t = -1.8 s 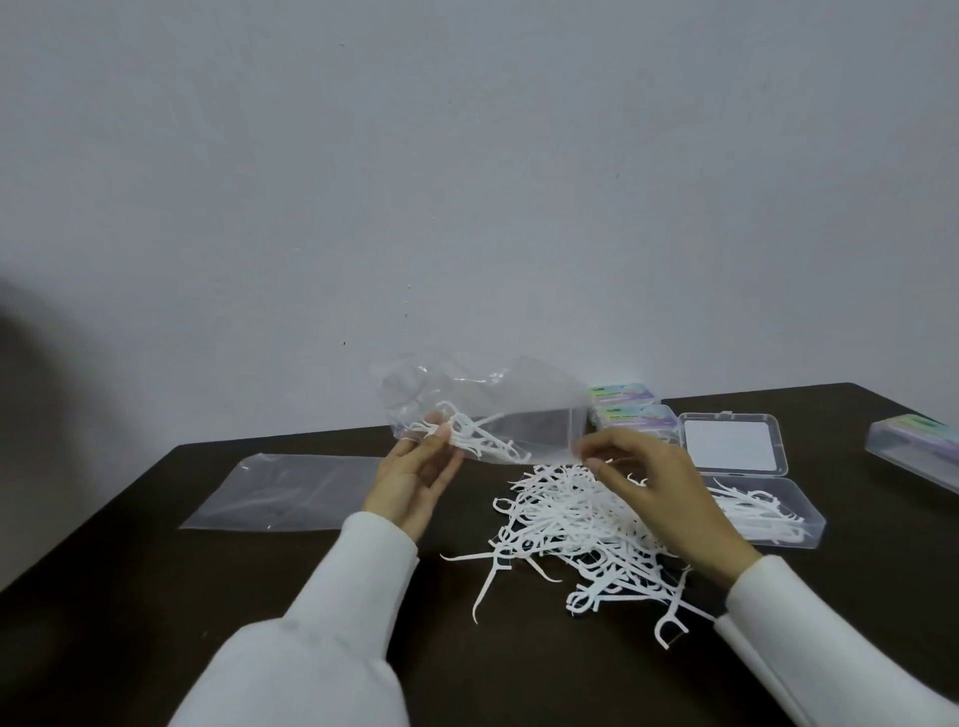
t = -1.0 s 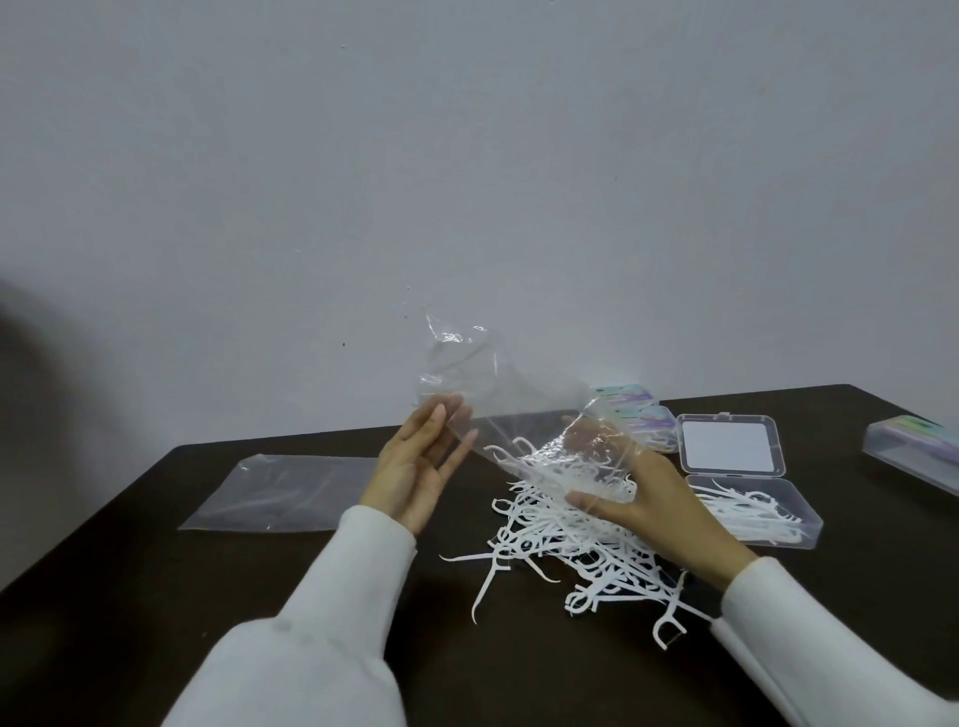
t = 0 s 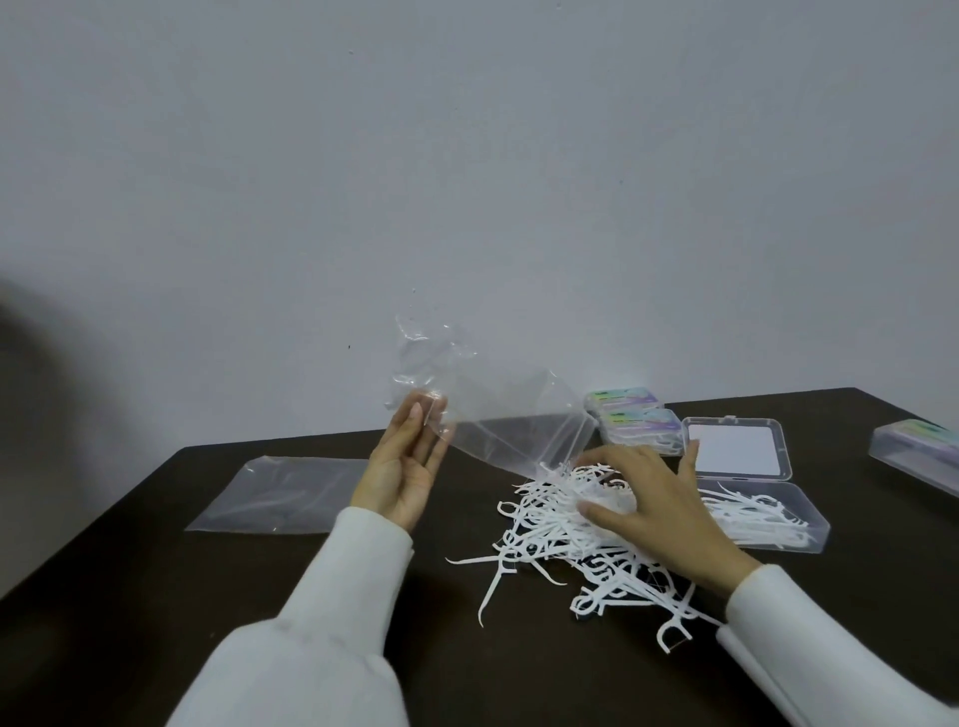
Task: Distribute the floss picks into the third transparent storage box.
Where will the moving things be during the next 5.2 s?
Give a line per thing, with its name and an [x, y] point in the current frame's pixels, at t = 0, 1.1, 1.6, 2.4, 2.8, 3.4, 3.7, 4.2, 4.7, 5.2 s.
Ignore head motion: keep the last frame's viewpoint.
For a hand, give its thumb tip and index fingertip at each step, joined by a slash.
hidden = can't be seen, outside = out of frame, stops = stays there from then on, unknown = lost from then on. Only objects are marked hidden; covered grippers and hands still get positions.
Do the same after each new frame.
clear plastic bag: [489, 402] [397, 449] [330, 470] [302, 502] stops
pile of white floss picks: [584, 540] [584, 540] [584, 540] [584, 540] [584, 540] [584, 540] [612, 532] [612, 541] [594, 538] [579, 525]
left hand: [422, 408]/[425, 392] [307, 455]/[297, 429] [249, 495]/[270, 442] [257, 534]/[301, 462] [287, 523]/[313, 457] [490, 488]/[499, 456] [601, 518]/[580, 453] [672, 566]/[637, 484] [642, 547]/[612, 480] [546, 502]/[547, 458]
right hand: [565, 494]/[568, 464] [491, 409]/[492, 396] [425, 436]/[412, 433] [369, 503]/[350, 463] [370, 481]/[353, 463] [518, 472]/[500, 461] [617, 488]/[600, 458] [703, 485]/[687, 462] [629, 514]/[613, 467] [599, 492]/[586, 477]

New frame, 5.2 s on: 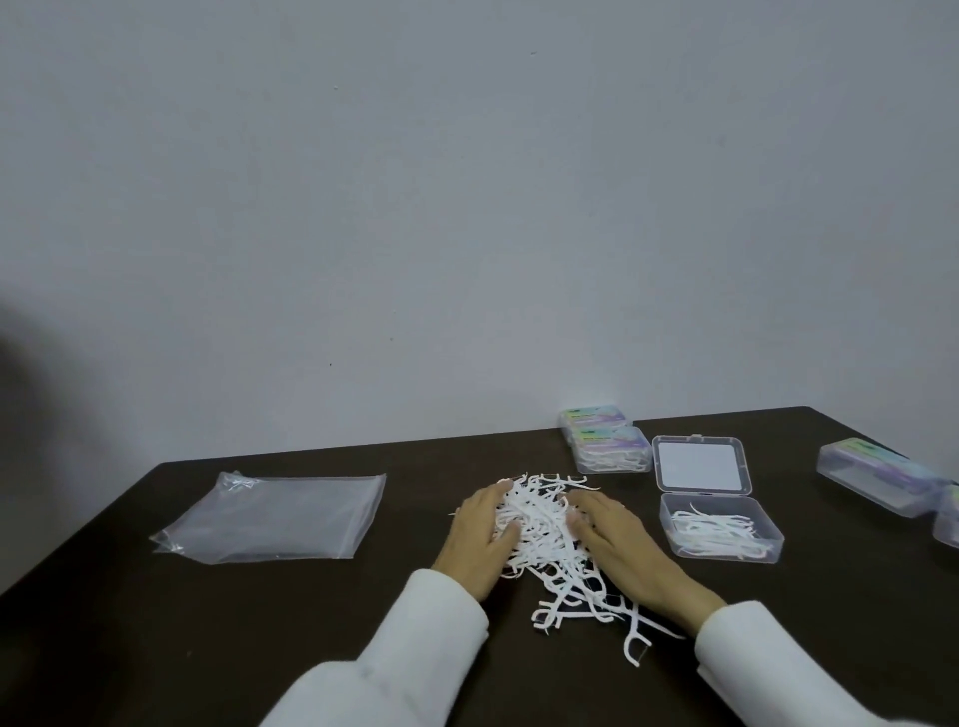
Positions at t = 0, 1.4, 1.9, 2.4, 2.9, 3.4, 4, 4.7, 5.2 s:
small bunch of white floss picks: hidden [488, 477] [584, 451] [695, 479] [695, 491] [703, 517] [699, 531] hidden hidden
small bunch of white floss picks: hidden [576, 482] [662, 472] [726, 506] [741, 495] [742, 465] [717, 528] hidden hidden
left hand: [517, 517]/[518, 475] [477, 483]/[480, 475] [567, 467]/[569, 461] [672, 483]/[676, 475] [684, 484]/[691, 479] [680, 487]/[684, 477] [673, 501]/[687, 487] [607, 505]/[629, 488] [497, 545]/[496, 518]
right hand: [566, 507]/[556, 493] [585, 491]/[584, 486] [682, 474]/[676, 461] [732, 510]/[724, 503] [744, 494]/[740, 489] [768, 468]/[749, 458] [718, 509]/[714, 512] [636, 519]/[624, 516] [573, 547]/[577, 512]

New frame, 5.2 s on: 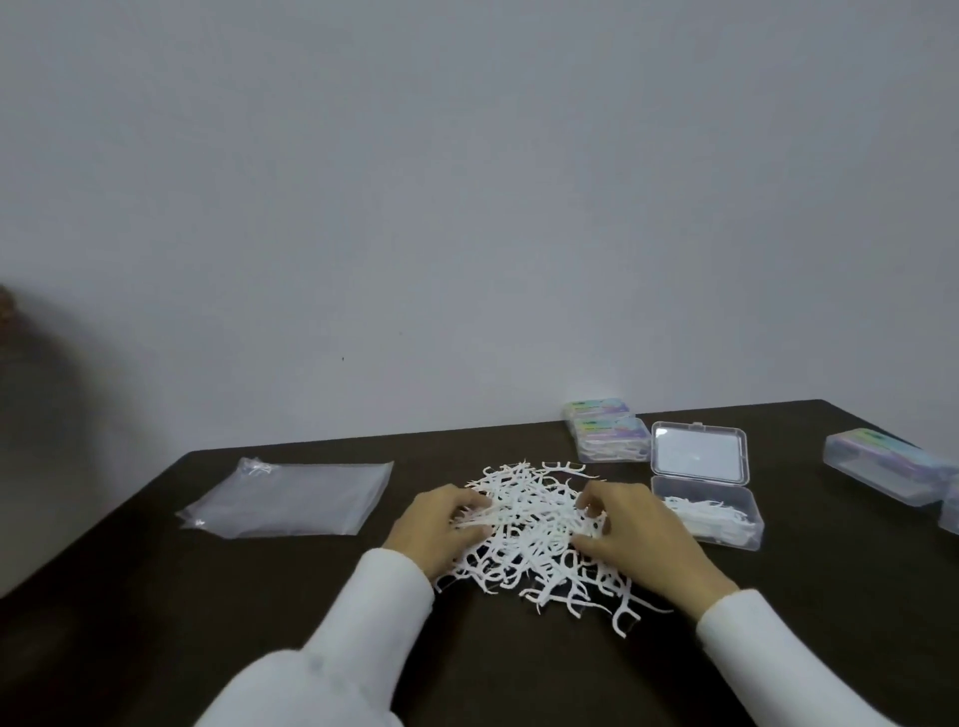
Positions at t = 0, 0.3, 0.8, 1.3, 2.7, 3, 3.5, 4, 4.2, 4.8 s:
small bunch of white floss picks: hidden [501, 511] [491, 470] [432, 443] [593, 428] [679, 460] [718, 496] [685, 497] [680, 497] [677, 487]
small bunch of white floss picks: hidden hidden hidden [535, 503] [708, 420] [712, 425] [727, 439] [702, 490] [694, 492] [700, 500]
left hand: [492, 525]/[494, 501] [495, 503]/[494, 488] [495, 482]/[493, 473] [440, 451]/[452, 447] [598, 439]/[591, 432] [675, 467]/[670, 459] [713, 485]/[711, 467] [665, 474]/[667, 471] [661, 482]/[665, 472] [647, 466]/[661, 465]
right hand: [564, 527]/[571, 495] [579, 517]/[576, 510] [574, 515]/[561, 504] [529, 501]/[513, 481] [717, 431]/[724, 413] [735, 446]/[736, 430] [748, 454]/[743, 445] [723, 489]/[711, 475] [712, 485]/[696, 469] [713, 487]/[700, 479]

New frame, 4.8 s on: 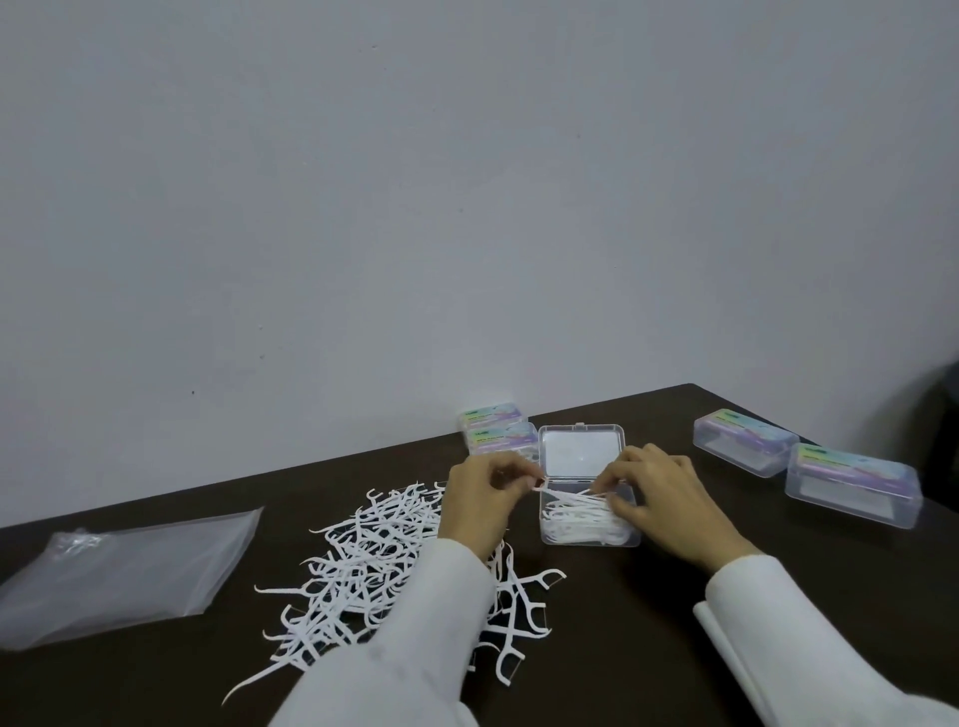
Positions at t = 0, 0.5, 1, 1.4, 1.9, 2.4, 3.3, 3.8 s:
small bunch of white floss picks: [563, 495] [513, 457] [571, 500] hidden hidden hidden hidden hidden
small bunch of white floss picks: hidden hidden hidden hidden hidden hidden [357, 583] [375, 519]
small bunch of white floss picks: hidden hidden hidden hidden hidden hidden [418, 574] [478, 505]
left hand: [534, 476]/[546, 474] [518, 438]/[512, 429] [556, 484]/[557, 476] [516, 500]/[534, 486] [344, 617]/[364, 575] [358, 640]/[361, 579] [338, 574]/[345, 553] [365, 531]/[366, 526]
right hand: [598, 488]/[586, 481] [604, 489]/[595, 489] [604, 498]/[595, 490] [578, 501]/[566, 501] [540, 586]/[482, 562] [457, 587]/[433, 569] [426, 578]/[417, 562] [495, 514]/[495, 508]

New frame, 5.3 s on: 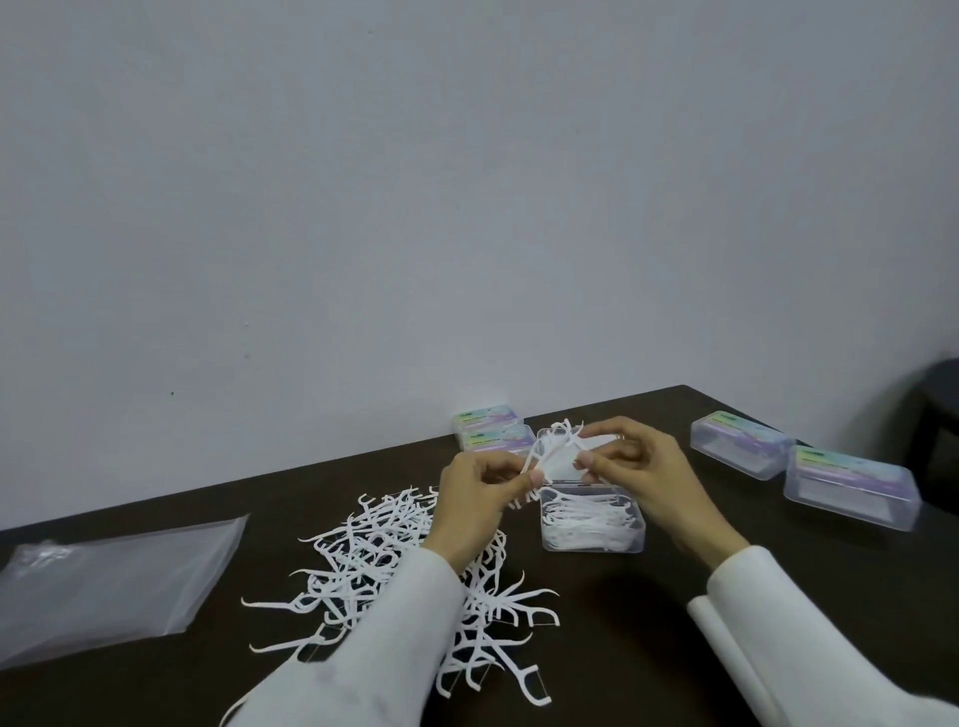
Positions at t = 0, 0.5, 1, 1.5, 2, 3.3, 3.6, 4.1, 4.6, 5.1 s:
small bunch of white floss picks: [539, 453] [527, 455] [549, 475] [572, 500] [567, 507] [579, 512] stops
small bunch of white floss picks: [569, 444] [583, 456] [597, 458] [602, 489] [595, 506] [597, 503] [596, 505] [597, 510] stops
left hand: [544, 470]/[547, 468] [522, 470]/[524, 468] [559, 472]/[562, 461] [580, 489]/[577, 461] [541, 489]/[546, 473] [571, 507]/[571, 489] [569, 500]/[580, 490] [566, 494]/[572, 480] [562, 493]/[568, 477] [568, 504]/[579, 493]
right hand: [576, 457]/[574, 436] [599, 460]/[592, 444] [623, 454]/[609, 449] [617, 482]/[610, 479] [605, 504]/[605, 507] [603, 492]/[602, 491] [597, 494]/[596, 489] [590, 487]/[581, 481] [605, 485]/[600, 478] [597, 486]/[596, 484]

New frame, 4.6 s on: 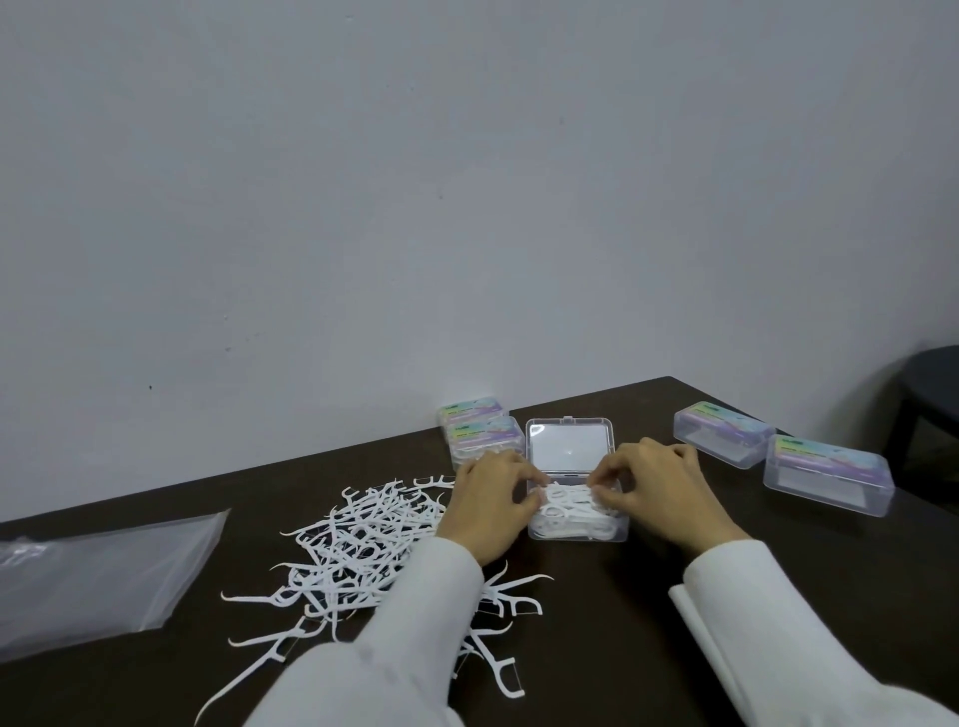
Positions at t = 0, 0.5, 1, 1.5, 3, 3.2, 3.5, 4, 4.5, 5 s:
small bunch of white floss picks: hidden hidden hidden hidden hidden hidden hidden [399, 578] [413, 554] [472, 499]
left hand: [545, 484]/[551, 468] [551, 494]/[562, 483] [535, 493]/[547, 483] [397, 564]/[411, 554] [351, 609]/[357, 580] [350, 619]/[342, 566] [338, 620]/[337, 570] [339, 587]/[355, 551] [325, 642]/[320, 632] [381, 569]/[376, 551]
right hand: [588, 475]/[583, 469] [580, 476]/[578, 475] [570, 478]/[566, 477] [450, 590]/[458, 550] [423, 570]/[395, 552] [418, 582]/[389, 534] [393, 575]/[380, 535] [404, 561]/[407, 551] [408, 550]/[410, 532] [483, 497]/[481, 494]

